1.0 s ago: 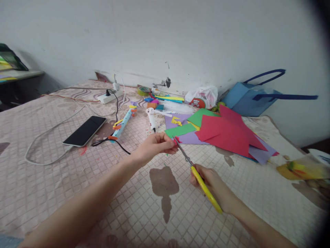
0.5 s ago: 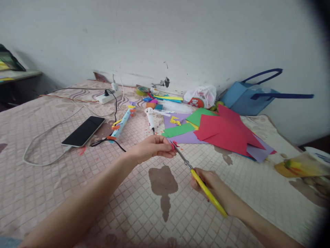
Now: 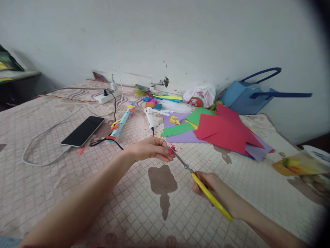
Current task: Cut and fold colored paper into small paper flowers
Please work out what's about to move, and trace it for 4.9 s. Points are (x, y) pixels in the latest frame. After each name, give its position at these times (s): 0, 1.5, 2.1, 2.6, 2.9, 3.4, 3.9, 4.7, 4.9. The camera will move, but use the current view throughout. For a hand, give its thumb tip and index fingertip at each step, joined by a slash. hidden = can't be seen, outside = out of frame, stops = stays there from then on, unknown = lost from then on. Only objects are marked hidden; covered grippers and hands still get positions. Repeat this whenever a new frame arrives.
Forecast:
scissors with yellow and red handles: (201, 184) (211, 151) stops
small red paper flower: (169, 149) (167, 142) (169, 144) (175, 150) (176, 150) (175, 151) (174, 150) (178, 155) (178, 154)
tiny red paper scrap: (174, 148) (175, 145) (180, 132) (176, 136) stops
left hand: (172, 154)/(169, 153) (170, 143)/(166, 146) (172, 146)/(167, 149) (176, 149)/(173, 153) (176, 150)/(176, 155) (178, 153)/(173, 156) (176, 152)/(172, 154) (180, 155)/(177, 160) (180, 155)/(177, 158)
right hand: (195, 187)/(202, 193) (175, 149)/(175, 148) (179, 135)/(178, 131) (177, 149)/(178, 152) (177, 149)/(178, 152) (177, 149)/(177, 153) (199, 143)/(204, 145) (180, 153)/(181, 156) (180, 152)/(180, 155)

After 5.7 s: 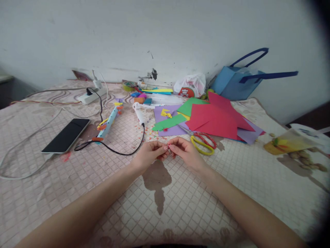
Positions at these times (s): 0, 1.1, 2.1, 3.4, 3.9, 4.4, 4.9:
left hand: (170, 148)/(168, 151) (169, 145)/(169, 151) (170, 147)/(168, 150) (168, 144)/(164, 141) (167, 146)/(165, 141) (169, 148)/(165, 147) (166, 147)/(166, 147)
right hand: (170, 146)/(169, 146) (170, 148)/(169, 145) (170, 149)/(169, 145) (170, 150)/(170, 148) (168, 149)/(170, 151) stops

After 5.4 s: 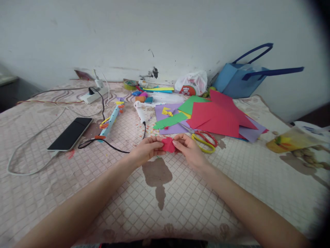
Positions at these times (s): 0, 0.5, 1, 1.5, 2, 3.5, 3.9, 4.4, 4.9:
small red paper flower: (168, 145) (167, 147) (166, 149) (167, 148) (164, 147) (146, 133) (153, 139) (159, 141) (157, 141)
left hand: (166, 143)/(165, 142) (167, 145)/(164, 142) (167, 144)/(165, 144) (168, 146)/(165, 143) (167, 146)/(165, 142) (148, 133)/(146, 132) (151, 135)/(153, 135) (154, 142)/(152, 138) (155, 139)/(153, 137)
right hand: (174, 141)/(175, 142) (169, 146)/(170, 143) (170, 145)/(171, 145) (169, 147)/(170, 146) (170, 144)/(171, 144) (159, 124)/(161, 126) (156, 135)/(161, 141) (162, 139)/(164, 136) (160, 138)/(162, 134)

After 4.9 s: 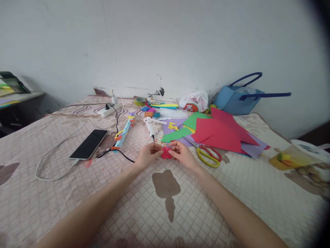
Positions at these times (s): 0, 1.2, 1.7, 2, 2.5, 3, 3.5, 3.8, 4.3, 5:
small red paper flower: (167, 153) (169, 148) (167, 148) (167, 148) (164, 150) (163, 148) (163, 146) stops
left hand: (165, 151)/(162, 150) (158, 143)/(157, 144) (156, 148)/(157, 148) (158, 149)/(158, 150) (161, 152)/(162, 152) (158, 150)/(161, 150) (158, 151)/(161, 150) (157, 150)/(160, 149) (158, 149)/(160, 148) (161, 150)/(150, 155)
right hand: (169, 151)/(170, 147) (173, 146)/(174, 144) (171, 146)/(172, 143) (170, 147)/(171, 144) (168, 148)/(169, 145) (174, 144)/(173, 145) (179, 142)/(179, 143) (179, 142)/(178, 145) (190, 139)/(188, 141) (211, 135)/(210, 137)

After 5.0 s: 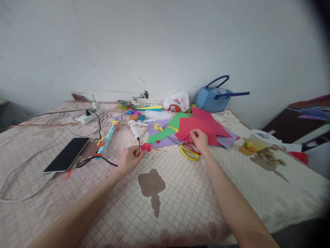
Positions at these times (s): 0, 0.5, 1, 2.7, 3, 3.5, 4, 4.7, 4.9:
yellow paper strip: (173, 128) (173, 128) (173, 128) (173, 127) (175, 129) (168, 113) (166, 138) (167, 160) (163, 156)
left hand: (145, 151)/(135, 158) (155, 167)/(147, 174) (157, 171)/(149, 177) (156, 173)/(150, 178) (156, 173)/(150, 178) (156, 172)/(150, 177) (155, 158)/(152, 158) (160, 171)/(158, 170) (157, 171)/(160, 165)
right hand: (191, 132)/(190, 134) (191, 134)/(192, 134) (192, 134)/(194, 133) (172, 129)/(171, 126) (169, 127)/(169, 126) (173, 113)/(174, 113) (172, 141)/(174, 142) (178, 142)/(176, 138) (171, 167)/(168, 157)

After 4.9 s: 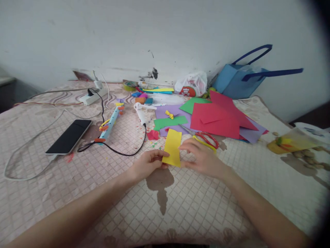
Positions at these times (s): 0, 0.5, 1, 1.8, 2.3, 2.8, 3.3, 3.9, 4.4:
left hand: (164, 163)/(168, 157) (166, 163)/(169, 155) (165, 156)/(167, 151) (155, 174)/(164, 166) (150, 180)/(159, 171) (148, 181)/(158, 173) (158, 187)/(165, 175) (160, 187)/(165, 174) (160, 189)/(166, 173)
right hand: (182, 161)/(179, 149) (182, 162)/(180, 162) (179, 157)/(177, 149) (174, 169)/(171, 168) (167, 164)/(169, 168) (167, 158)/(168, 160) stops

